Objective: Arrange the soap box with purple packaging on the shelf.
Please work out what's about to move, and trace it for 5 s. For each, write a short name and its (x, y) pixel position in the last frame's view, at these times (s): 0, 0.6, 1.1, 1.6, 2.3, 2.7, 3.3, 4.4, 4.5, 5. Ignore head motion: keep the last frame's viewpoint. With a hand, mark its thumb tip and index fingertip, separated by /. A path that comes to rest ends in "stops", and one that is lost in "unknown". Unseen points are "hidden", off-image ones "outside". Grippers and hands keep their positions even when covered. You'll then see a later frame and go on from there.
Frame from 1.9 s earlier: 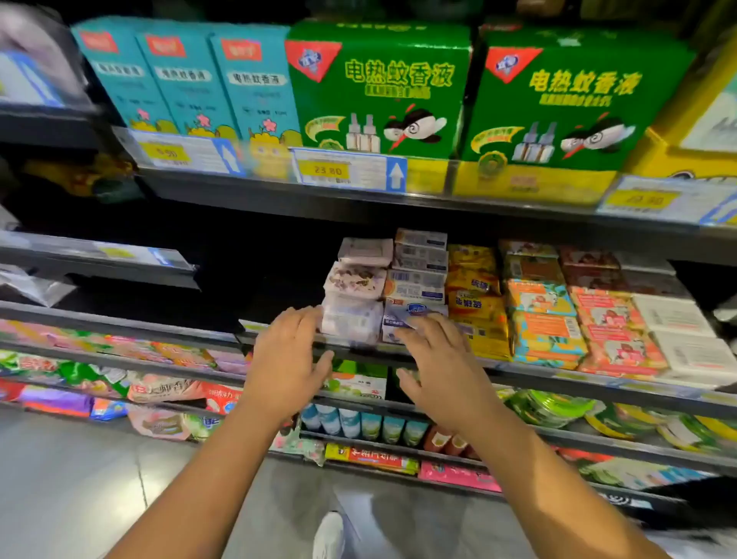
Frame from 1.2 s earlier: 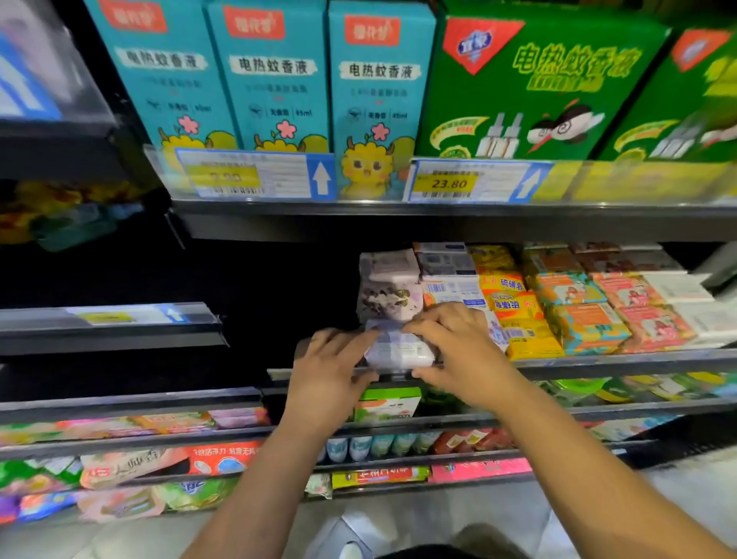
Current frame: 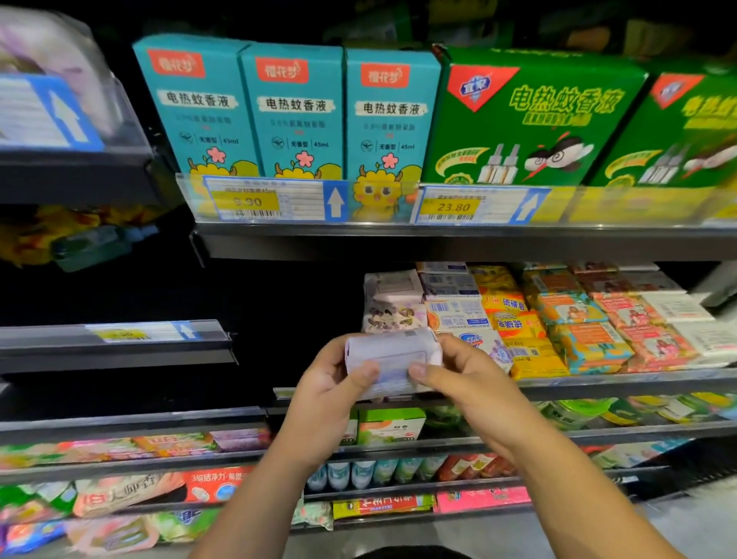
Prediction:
purple floral soap pack: (391, 361) (386, 372) (392, 372) (406, 374) (394, 367) (391, 373) (392, 388) (358, 342) (345, 337) (331, 354)
left hand: (384, 361)/(373, 333) (367, 347)/(365, 346) (380, 405)/(373, 354) (405, 422)/(380, 344) (415, 388)/(383, 323) (406, 408)/(384, 344) (373, 362)/(364, 363) (368, 363)/(346, 318) (352, 363)/(335, 323) (338, 353)/(333, 322)
right hand: (407, 370)/(402, 345) (410, 359)/(395, 360) (427, 351)/(402, 344) (421, 356)/(418, 343) (399, 417)/(400, 367) (386, 401)/(396, 335) (408, 357)/(408, 380) (413, 333)/(412, 307) (420, 339)/(422, 303) (416, 347)/(414, 307)

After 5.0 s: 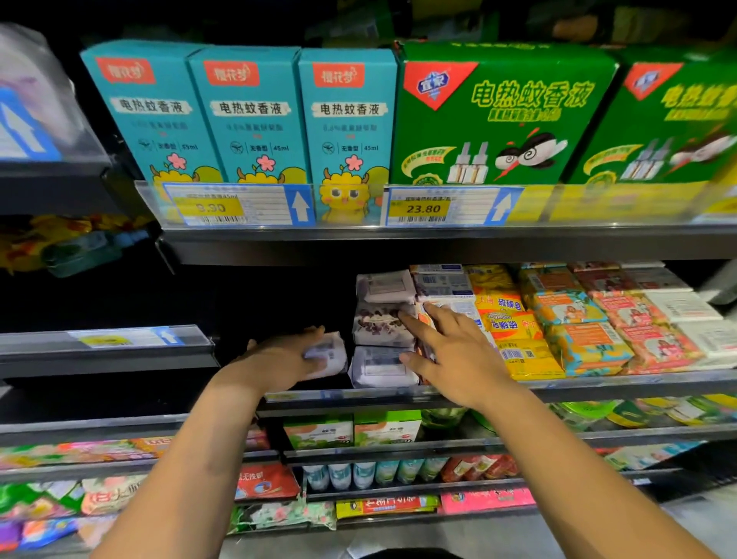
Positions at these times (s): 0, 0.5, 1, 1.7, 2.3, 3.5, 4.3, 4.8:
purple floral soap pack: (322, 356) (333, 368) (308, 369) stops
purple floral soap pack: (382, 324) (380, 325) (375, 331) (361, 377) (393, 377) (476, 336) (485, 338) (511, 348)
left hand: (327, 356)/(324, 324) (351, 375)/(327, 335) (356, 417)/(333, 389) (357, 378)/(355, 346) (386, 381)/(380, 356) (456, 378)/(432, 317) (460, 362)/(429, 327) (492, 383)/(458, 315)
right hand: (404, 349)/(404, 309) (394, 350)/(398, 301) (391, 357)/(396, 304) (392, 393)/(391, 362) (409, 409)/(409, 378) (473, 313)/(464, 305) (489, 378)/(474, 332) (503, 378)/(511, 305)

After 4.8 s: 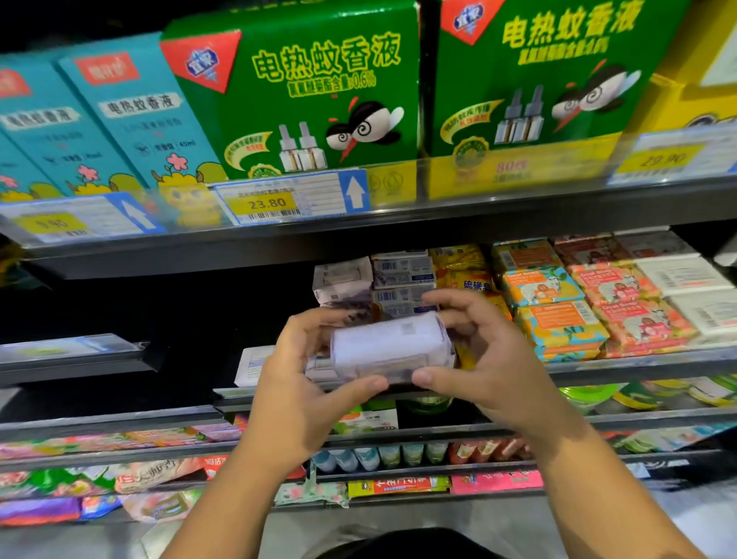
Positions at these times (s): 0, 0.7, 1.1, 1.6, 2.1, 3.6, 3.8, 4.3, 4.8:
purple floral soap pack: (390, 348) (329, 376) hidden (244, 403) (245, 327) (235, 357) stops
purple floral soap pack: (343, 280) (343, 280) (343, 280) (343, 280) (343, 280) (335, 292) (334, 294) (339, 354) (345, 374)
left hand: (391, 383)/(349, 312) (362, 339)/(367, 344) (349, 350)/(343, 329) (363, 386)/(337, 317) (284, 344)/(274, 302) (322, 343)/(296, 306) (321, 344)/(293, 306) (333, 383)/(295, 324) (327, 383)/(308, 339)
right hand: (408, 376)/(422, 295) (390, 340)/(393, 348) (381, 338)/(376, 321) (364, 340)/(358, 308) (375, 341)/(381, 295) (345, 319)/(338, 268) (340, 319)/(333, 269) (356, 349)/(352, 320) (356, 350)/(345, 337)

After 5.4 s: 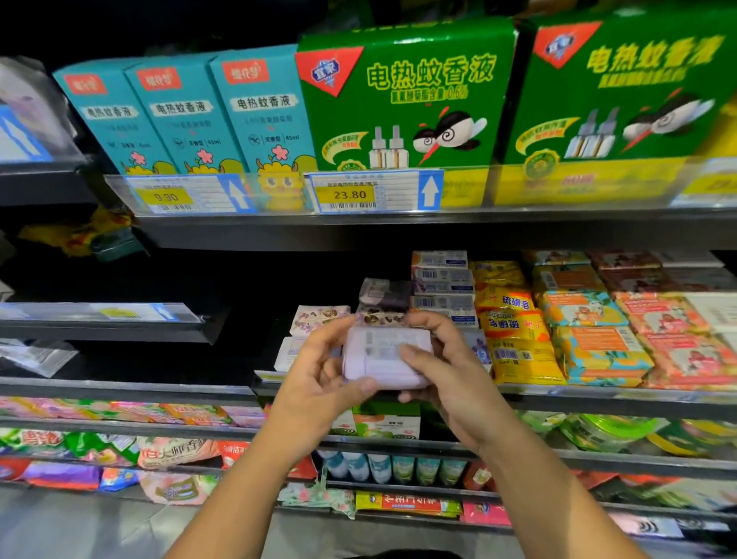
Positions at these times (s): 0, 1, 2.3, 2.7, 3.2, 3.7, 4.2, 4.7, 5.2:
purple floral soap pack: (388, 356) (392, 348) (360, 347) (358, 338) (321, 347) (320, 339) (314, 335) (326, 321) (323, 284)
left hand: (376, 388)/(355, 324) (379, 379)/(366, 308) (384, 361)/(353, 314) (374, 380)/(341, 311) (315, 335)/(313, 329) (300, 321)/(304, 309) (318, 352)/(310, 324) (337, 344)/(334, 298) (325, 305)/(318, 266)
right hand: (402, 349)/(400, 325) (415, 324)/(394, 320) (355, 406)/(357, 353) (375, 357)/(390, 302) (339, 346)/(347, 335) (350, 325)/(347, 325) (339, 309)/(336, 319) (333, 320)/(333, 292) (385, 322)/(415, 286)

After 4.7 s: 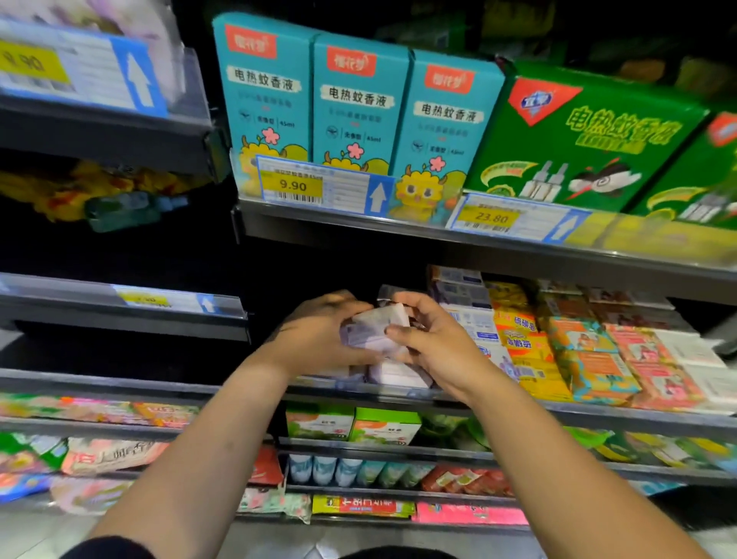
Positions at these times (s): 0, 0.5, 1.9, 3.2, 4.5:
purple floral soap pack: (375, 328) (347, 286) (343, 294) stops
purple floral soap pack: (394, 293) (394, 293) (396, 296) (410, 298) (421, 382)
left hand: (385, 353)/(372, 304) (348, 308)/(341, 267) (388, 340)/(350, 294) (391, 343)/(351, 297) (416, 370)/(405, 342)
right hand: (384, 328)/(385, 300) (417, 332)/(440, 299) (406, 341)/(393, 271) (408, 319)/(409, 285) (432, 367)/(440, 335)

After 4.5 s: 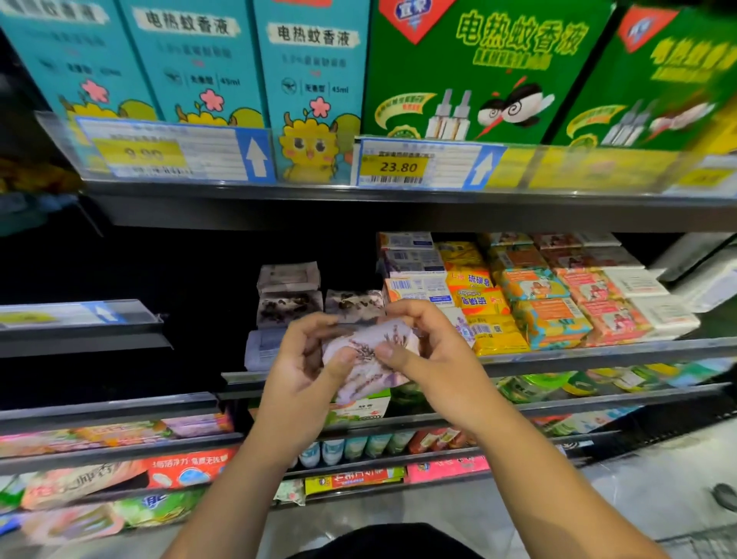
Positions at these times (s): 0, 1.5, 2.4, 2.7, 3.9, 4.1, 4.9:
purple floral soap pack: (370, 358) (330, 379) (356, 381) (320, 363) (351, 375) (349, 386) (346, 335)
left hand: (357, 349)/(343, 321) (298, 370)/(293, 333) (347, 421)/(336, 331) (313, 385)/(292, 335) (341, 349)/(337, 355) (330, 356)/(330, 366) (353, 372)/(332, 302)
right hand: (374, 342)/(381, 307) (350, 359)/(353, 348) (377, 341)/(365, 351) (334, 417)/(329, 351) (357, 370)/(353, 366) (363, 364)/(358, 382) (359, 327)/(355, 286)

